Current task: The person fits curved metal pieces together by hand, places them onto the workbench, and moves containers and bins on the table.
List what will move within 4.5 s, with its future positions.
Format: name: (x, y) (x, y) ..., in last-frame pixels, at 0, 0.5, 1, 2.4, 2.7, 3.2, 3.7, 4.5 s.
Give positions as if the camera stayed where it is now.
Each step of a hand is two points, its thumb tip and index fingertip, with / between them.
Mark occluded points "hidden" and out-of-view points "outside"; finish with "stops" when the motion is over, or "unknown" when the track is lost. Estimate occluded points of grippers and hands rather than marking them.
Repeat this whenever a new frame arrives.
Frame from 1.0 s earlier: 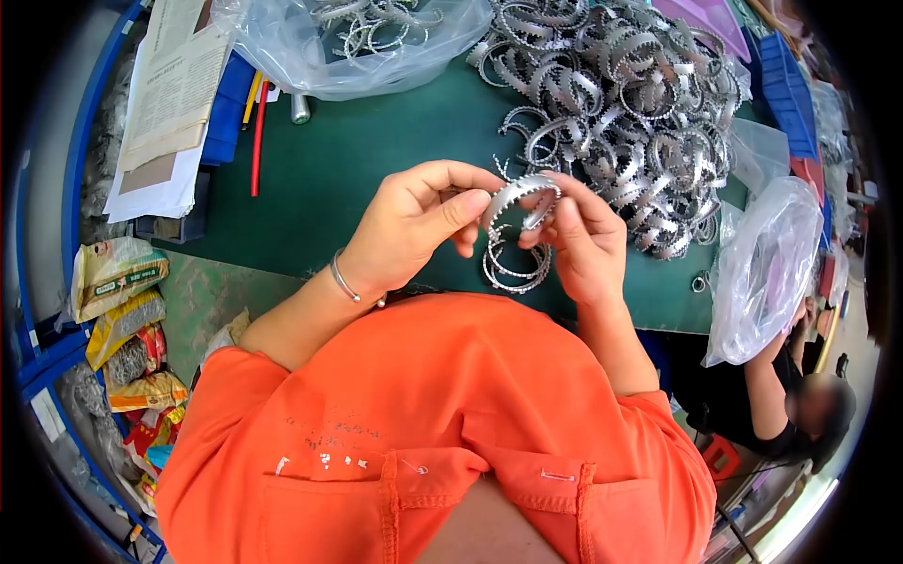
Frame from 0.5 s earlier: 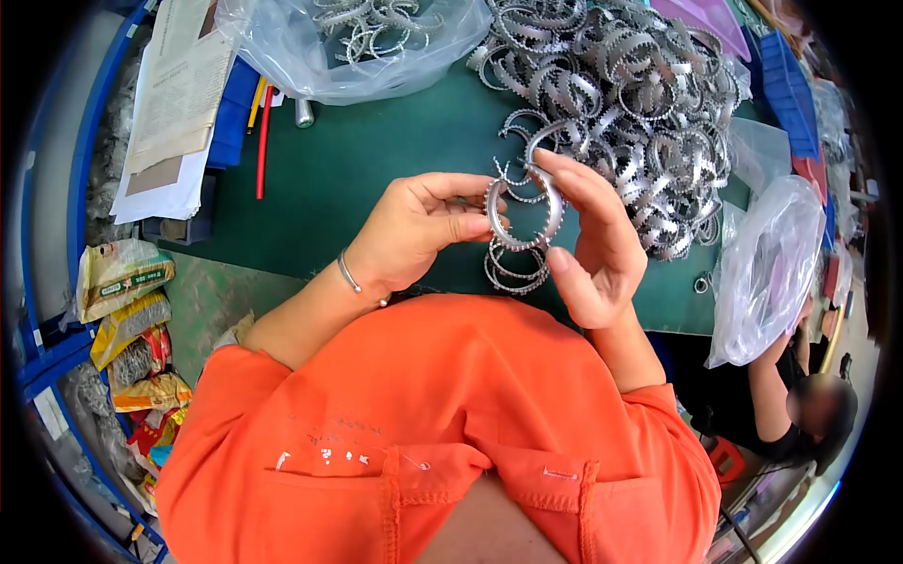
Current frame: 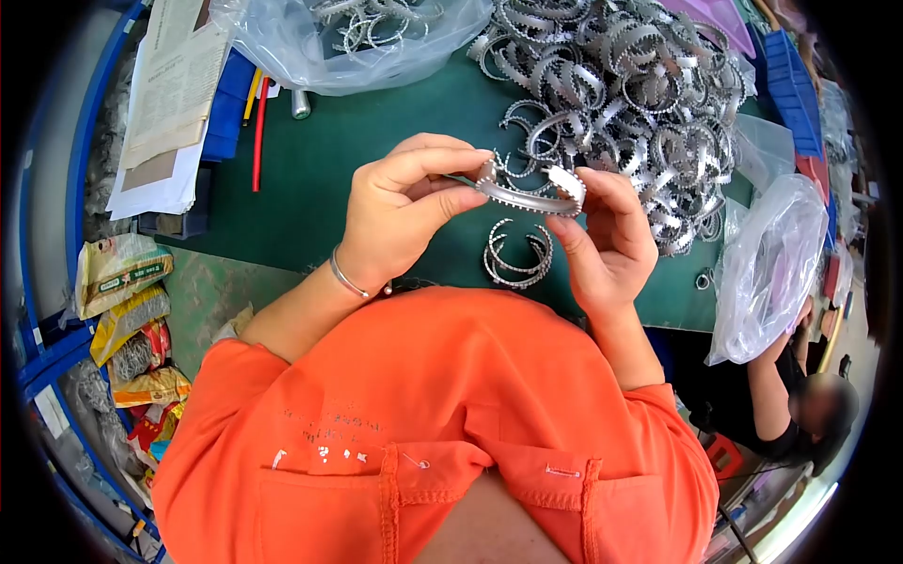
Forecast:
serrated silver open bangle: (529, 192) (540, 195) (526, 186) (547, 225) (480, 97) hidden hidden hidden
serrated silver open bangle: hidden hidden hidden hidden hidden (567, 134) (574, 123) (523, 153)
left hand: (474, 196)/(483, 156) (480, 206)/(488, 175) (485, 178)/(493, 145) (508, 219)/(534, 204) (424, 101)/(431, 67) (507, 160)/(511, 130) (543, 141)/(542, 120) (496, 143)/(502, 137)
right hand: (551, 219)/(580, 169) (558, 215)/(583, 182) (546, 224)/(574, 198) (551, 221)/(572, 202) (588, 205)/(599, 192) (588, 125)/(598, 115) (608, 140)/(611, 115) (557, 183)/(577, 143)

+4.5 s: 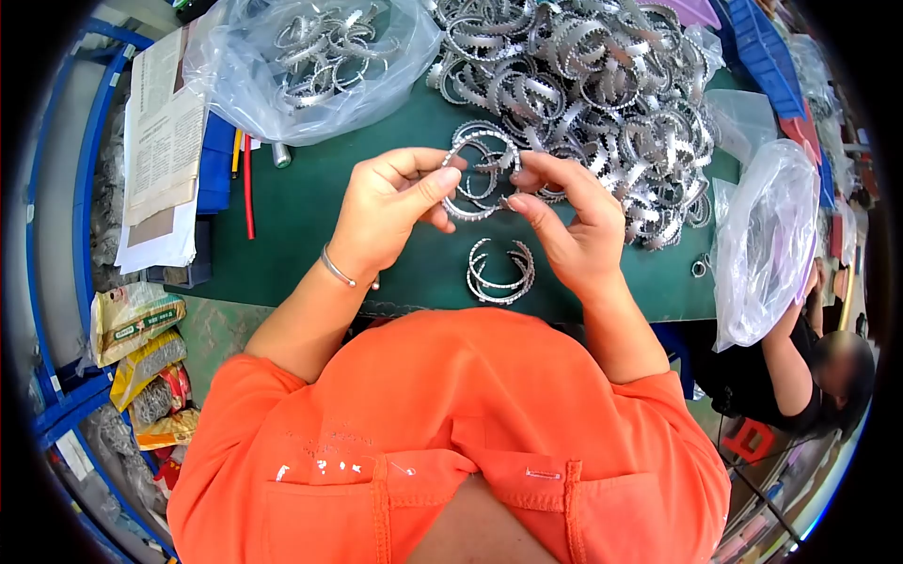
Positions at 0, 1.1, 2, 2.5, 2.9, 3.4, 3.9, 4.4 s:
serrated silver open bangle: (478, 176) (501, 201) (491, 210) (495, 219) (481, 236) (492, 194) hidden hidden
left hand: (451, 171)/(459, 163) (462, 218)/(479, 194) (437, 189)/(464, 184) (447, 198)/(480, 205) (440, 190)/(472, 184) (450, 191)/(457, 157) (287, 70)/(254, 62) (459, 182)/(463, 172)
right hand: (517, 199)/(528, 157) (541, 192)/(538, 172) (552, 189)/(524, 182) (510, 247)/(530, 185) (495, 300)/(504, 236) (546, 210)/(512, 187) (538, 201)/(543, 195) (528, 156)/(525, 146)

